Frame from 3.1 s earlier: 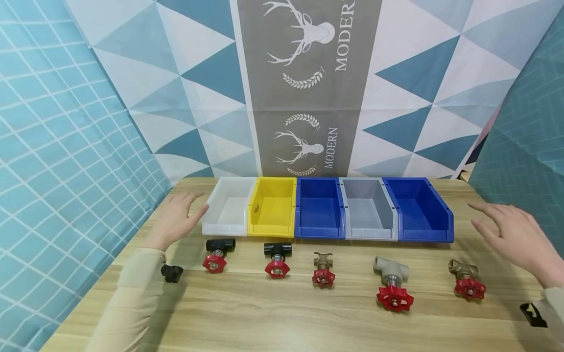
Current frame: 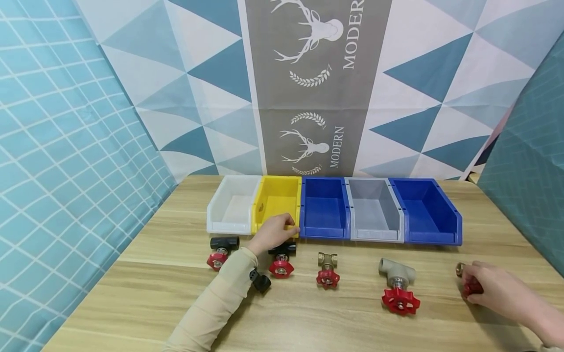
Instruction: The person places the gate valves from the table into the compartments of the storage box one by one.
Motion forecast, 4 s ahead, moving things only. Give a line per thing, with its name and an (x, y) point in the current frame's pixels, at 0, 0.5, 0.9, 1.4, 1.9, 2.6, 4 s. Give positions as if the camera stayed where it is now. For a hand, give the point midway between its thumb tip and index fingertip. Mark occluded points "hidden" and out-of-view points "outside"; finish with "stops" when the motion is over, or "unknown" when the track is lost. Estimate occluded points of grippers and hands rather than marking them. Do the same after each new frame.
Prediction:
brass gate valve with red handwheel: (471, 281) (472, 278) (473, 275) (468, 271) (464, 262) (452, 240) (428, 221)
right hand: (466, 296) (475, 290) (478, 285) (474, 278) (470, 271) (456, 247) (428, 217)

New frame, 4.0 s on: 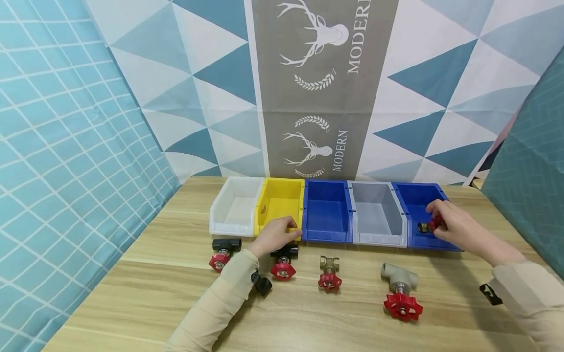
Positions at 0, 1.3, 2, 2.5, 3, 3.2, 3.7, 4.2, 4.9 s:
brass gate valve with red handwheel: (432, 226) (423, 225) stops
right hand: (432, 222) (419, 224) (417, 228) (416, 229) (418, 229) (421, 229) (418, 236) (409, 258) (391, 290)

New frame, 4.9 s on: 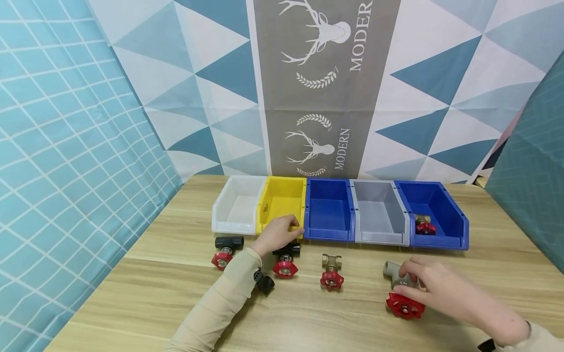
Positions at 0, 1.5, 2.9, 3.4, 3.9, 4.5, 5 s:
gray gate valve with large red handwheel: (404, 288) (401, 289) (402, 274) (402, 265) (397, 247) (390, 228) (385, 223)
right hand: (393, 288) (394, 314) (399, 280) (400, 267) (395, 246) (389, 225) (386, 219)

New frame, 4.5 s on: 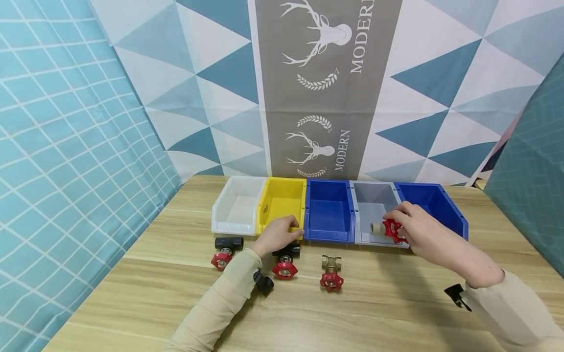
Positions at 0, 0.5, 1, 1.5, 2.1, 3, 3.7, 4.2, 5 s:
gray gate valve with large red handwheel: (389, 230) (384, 224) (380, 222) (376, 222) stops
right hand: (389, 226) (386, 221) (381, 218) (375, 217) (372, 218) (370, 218) (369, 225) stops

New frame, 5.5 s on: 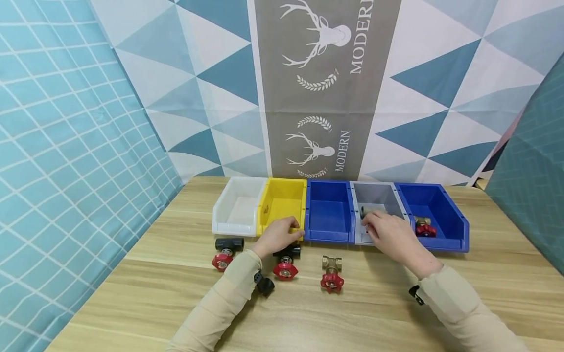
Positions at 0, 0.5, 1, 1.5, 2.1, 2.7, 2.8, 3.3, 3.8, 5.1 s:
small brass gate valve with red handwheel: (331, 274) (331, 274) (331, 274) (330, 275) (329, 275) (330, 272) (331, 270) (332, 265) (333, 259) (334, 223)
right hand: (362, 228) (337, 248) (320, 277) (318, 287) (321, 288) (323, 279) (324, 276) (325, 267) (326, 260) (324, 222)

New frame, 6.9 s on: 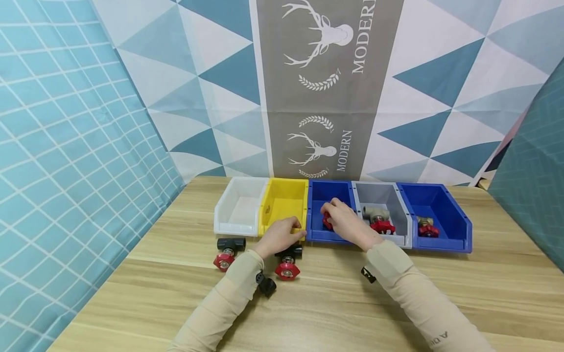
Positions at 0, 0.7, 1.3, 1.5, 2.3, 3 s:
left hand: (299, 233) (298, 233) (299, 233) (299, 233) (295, 226) (293, 259)
right hand: (320, 217) (320, 219) (320, 225) (320, 225) (329, 214) (350, 210)

